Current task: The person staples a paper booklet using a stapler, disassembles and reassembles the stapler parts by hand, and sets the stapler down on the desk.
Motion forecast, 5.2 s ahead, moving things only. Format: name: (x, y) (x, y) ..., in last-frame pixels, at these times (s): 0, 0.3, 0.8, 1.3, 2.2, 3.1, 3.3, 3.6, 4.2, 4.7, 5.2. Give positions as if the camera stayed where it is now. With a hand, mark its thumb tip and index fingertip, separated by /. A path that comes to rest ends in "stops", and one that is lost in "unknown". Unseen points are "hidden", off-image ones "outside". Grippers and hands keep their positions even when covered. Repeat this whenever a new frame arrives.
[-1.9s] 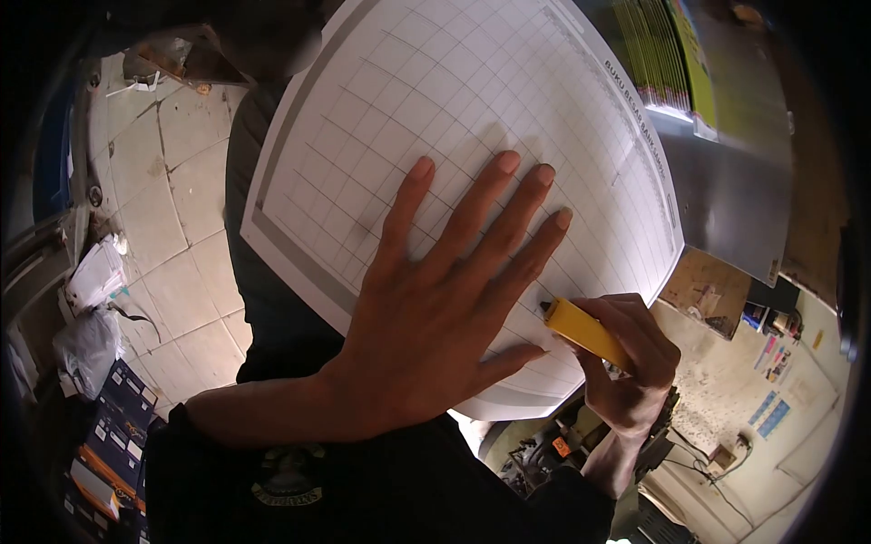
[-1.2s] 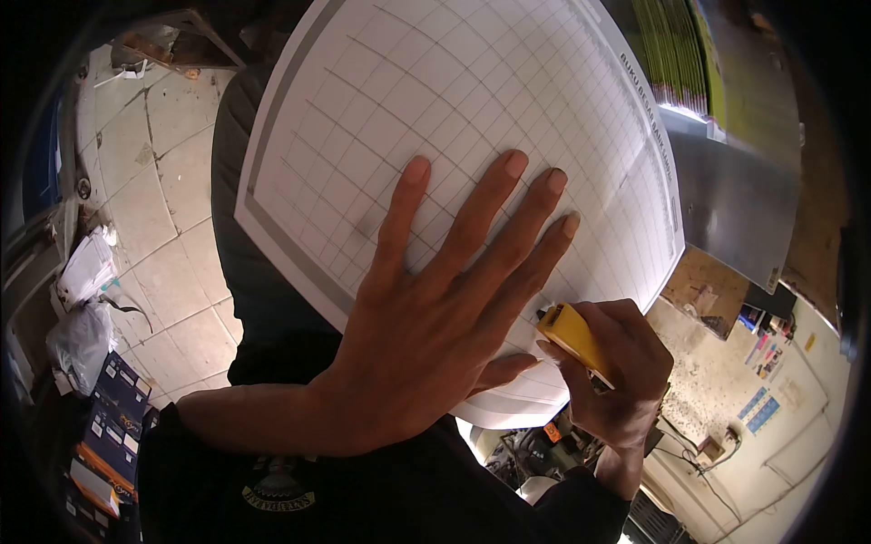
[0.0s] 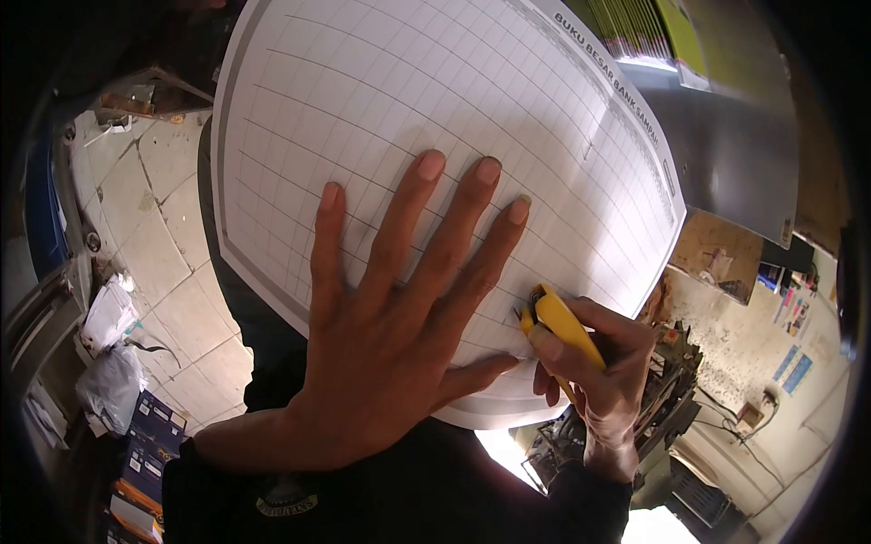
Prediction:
paper booklet with blue and green cover: (456, 197) (451, 194) (435, 201) (420, 208) (415, 199) (445, 208) (501, 200) (513, 210) hidden (532, 163) (505, 236)
yellow stapler: (565, 329) (587, 323) (557, 347) (559, 342) (535, 348) (557, 359) (723, 285) (727, 267) (730, 329) (754, 426) (571, 354)
right hand: (540, 340)/(537, 311) (568, 316)/(582, 277) (544, 348)/(544, 306) (529, 351)/(543, 306) (536, 345)/(524, 306) (522, 367)/(523, 365) (707, 264)/(751, 259) (738, 271)/(719, 247) (743, 325)/(739, 304) (763, 417)/(773, 388) (543, 372)/(576, 335)

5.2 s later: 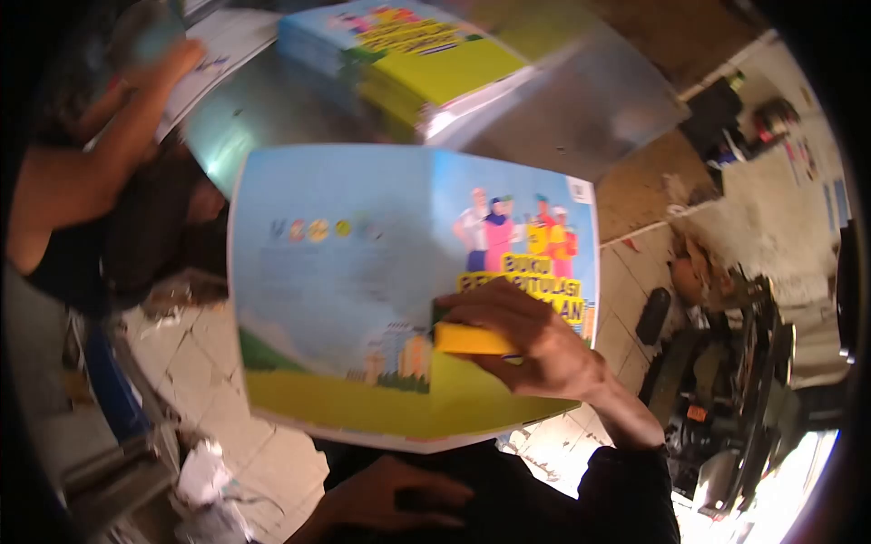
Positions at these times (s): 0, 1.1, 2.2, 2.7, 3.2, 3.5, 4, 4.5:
paper booklet with blue and green cover: (422, 292) (391, 291) (369, 305) (374, 296) (404, 283) (429, 283) (435, 279) (440, 283)
yellow stapler: (474, 337) (492, 347) (485, 351) (511, 291) (491, 241) (501, 233) stops
small yellow plastic stapler cap: hidden hidden hidden hidden (470, 243) (468, 221) stops
left hand: (449, 506)/(462, 485) (450, 374)/(434, 283) (453, 376)/(440, 292) (454, 375)/(442, 285) (430, 352)/(468, 313) (454, 349)/(483, 321) (448, 346)/(448, 319) (448, 351)/(445, 327)
right hand: (473, 362)/(450, 320) (495, 358)/(467, 331) (492, 355)/(462, 328) (506, 288)/(500, 259) (482, 235)/(469, 213) (545, 192)/(479, 212) (532, 193)/(475, 215) (530, 196)/(474, 212)

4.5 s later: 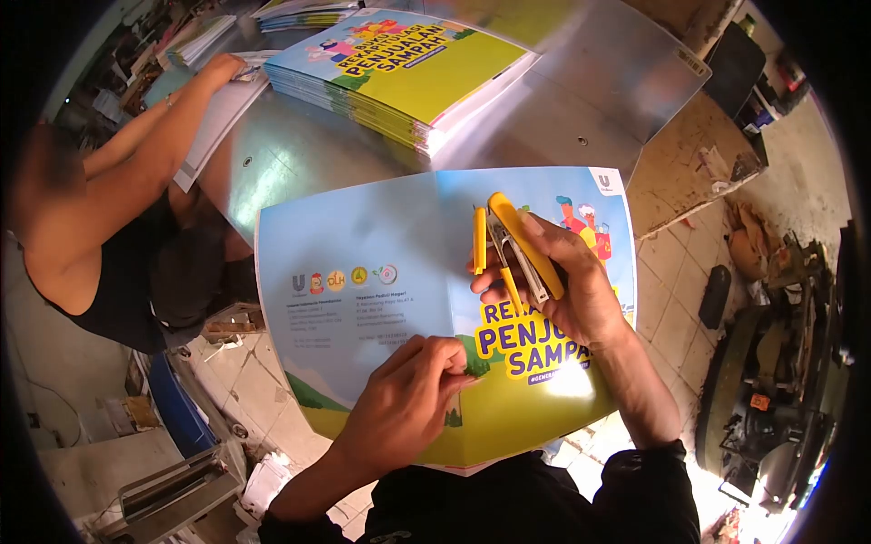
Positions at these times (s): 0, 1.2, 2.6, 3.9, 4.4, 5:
yellow stapler: (517, 250) (515, 262) (505, 269) (492, 272) (499, 270) (504, 265)
small yellow plastic stapler cap: (479, 241) (470, 254) (469, 264) (465, 270) (466, 264) (424, 221)
left hand: (467, 383)/(458, 362) (476, 279)/(464, 205) (480, 294)/(463, 225) (475, 302)/(454, 224) (474, 297)/(450, 214) (431, 236)/(392, 186)
right hand: (537, 210)/(484, 233) (536, 230)/(480, 241) (521, 234)/(486, 255) (511, 240)/(485, 268) (513, 230)/(496, 279) (519, 223)/(491, 272)

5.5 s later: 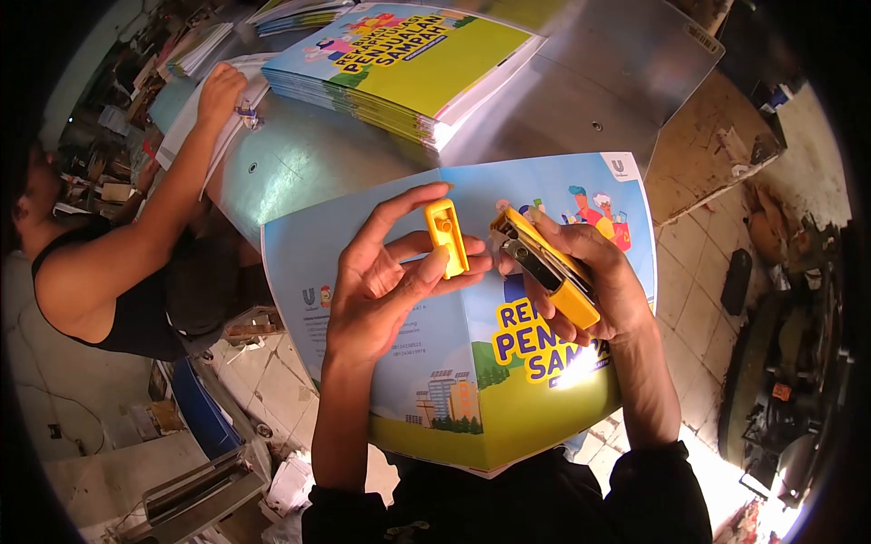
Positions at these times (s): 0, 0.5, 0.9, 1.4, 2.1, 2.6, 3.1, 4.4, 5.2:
yellow stapler: (547, 267) (550, 268) (527, 245) (514, 258) (530, 240) (520, 227) (535, 323) (504, 243) (503, 259)
small yellow plastic stapler cap: (445, 238) (451, 244) (457, 238) (437, 224) (458, 280) (462, 269) (425, 276) (444, 245) (396, 242)
left hand: (441, 256)/(432, 183) (455, 261)/(452, 198) (459, 257)/(446, 199) (439, 238)/(421, 188) (498, 271)/(494, 274) (474, 266)/(496, 261) (421, 283)/(405, 204) (453, 259)/(417, 195) (400, 242)/(375, 194)
right hand: (556, 215)/(503, 263) (556, 208)/(509, 268) (517, 254)/(499, 235) (497, 288)/(480, 250) (536, 235)/(490, 197) (542, 205)/(495, 195) (502, 366)/(499, 292) (483, 291)/(478, 224) (486, 299)/(489, 228)

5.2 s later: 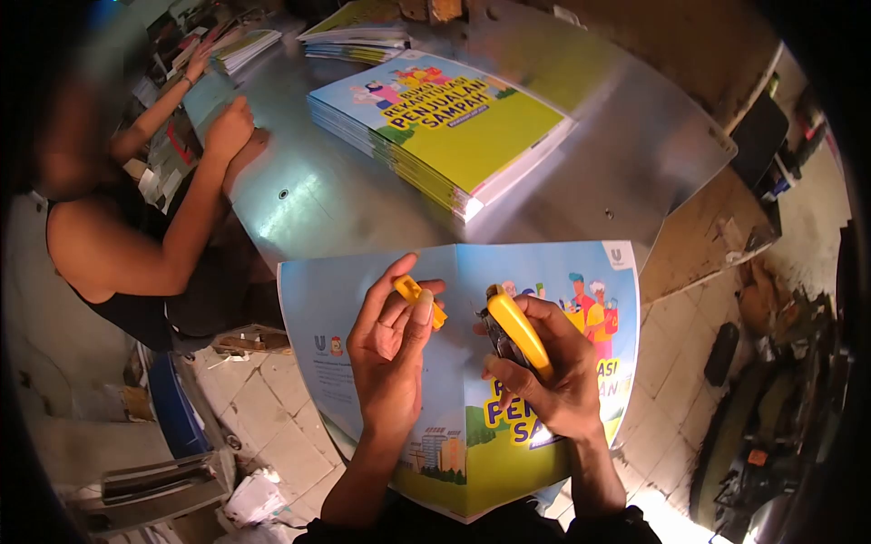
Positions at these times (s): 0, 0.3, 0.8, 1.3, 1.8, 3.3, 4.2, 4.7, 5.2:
paper booklet with blue and green cover: (460, 370) (460, 370) (460, 370) (460, 370) (458, 381) (430, 383) (448, 384) (461, 411) (461, 411)
yellow stapler: (514, 333) (522, 348) (567, 292) (564, 319) (520, 318) (496, 379) (499, 364) (521, 333) (510, 317)
small yellow plastic stapler cap: (419, 302) (443, 305) (447, 321) (552, 228) (567, 230) stops
left hand: (430, 307)/(410, 257) (443, 310)/(430, 273) (455, 341)/(445, 303) (540, 260)/(570, 224) (471, 377)/(458, 292) (459, 411)/(424, 330) (466, 418)/(439, 323) (460, 391)/(466, 344) (455, 393)/(468, 381)
right hand: (495, 366)/(506, 305) (509, 371)/(506, 328) (593, 250)/(555, 267) (597, 279)/(532, 294) (519, 308)/(507, 319) (496, 391)/(474, 368) (479, 384)/(485, 366) (493, 346)/(495, 338) (486, 330)/(486, 320)

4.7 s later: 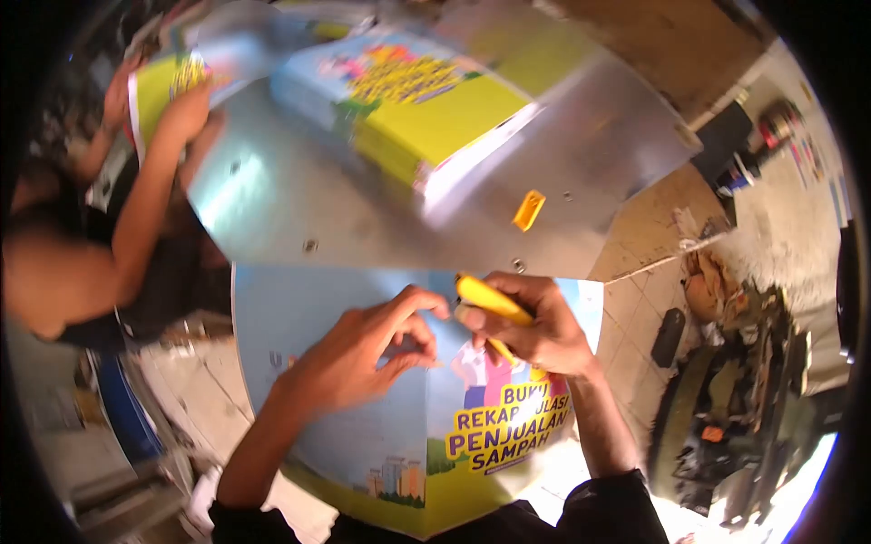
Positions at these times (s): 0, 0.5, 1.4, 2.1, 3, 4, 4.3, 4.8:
paper booklet with blue and green cover: (422, 394) (422, 394) (422, 394) (418, 396) (439, 397) (361, 374) (381, 372) (395, 360)
yellow stapler: (493, 306) (480, 290) (446, 304) (440, 308) (374, 309) (478, 310) (488, 305) (554, 182)
left hand: (431, 369)/(435, 320) (428, 370)/(441, 357) (395, 387)/(386, 355) (292, 414)/(257, 394) (387, 470)/(370, 435) (241, 423)/(245, 401) (224, 430)/(239, 411) (270, 422)/(290, 400)
right hand: (466, 319)/(465, 313) (459, 303)/(456, 294) (423, 312)/(427, 307) (427, 314)/(420, 306) (359, 332)/(355, 319) (437, 354)/(471, 298) (463, 329)/(478, 295) (558, 193)/(563, 165)

